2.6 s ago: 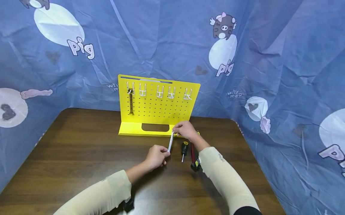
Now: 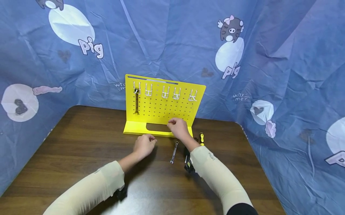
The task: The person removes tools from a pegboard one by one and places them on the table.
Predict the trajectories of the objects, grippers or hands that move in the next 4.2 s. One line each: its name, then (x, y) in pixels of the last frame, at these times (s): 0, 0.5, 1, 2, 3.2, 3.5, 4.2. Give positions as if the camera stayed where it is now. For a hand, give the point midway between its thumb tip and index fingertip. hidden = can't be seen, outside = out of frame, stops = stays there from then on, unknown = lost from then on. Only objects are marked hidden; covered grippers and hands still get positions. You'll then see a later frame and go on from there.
gold wrench: (137, 102) (137, 102) (137, 102) (136, 103) (137, 108) (136, 109) (144, 116)
left hand: (155, 138) (147, 128) (136, 118) (136, 114) (139, 117) (138, 118) (145, 129)
right hand: (166, 122) (157, 113) (148, 106) (138, 94) (135, 92) (136, 93) (144, 100)

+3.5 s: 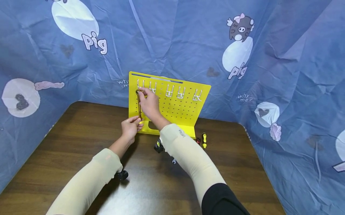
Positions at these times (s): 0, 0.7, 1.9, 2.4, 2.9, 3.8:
gold wrench: (139, 107) (147, 115) (167, 150) (168, 153) stops
left hand: (141, 117) (147, 128) (163, 162) (161, 165) stops
right hand: (139, 91) (148, 98) (169, 131) (172, 138) stops

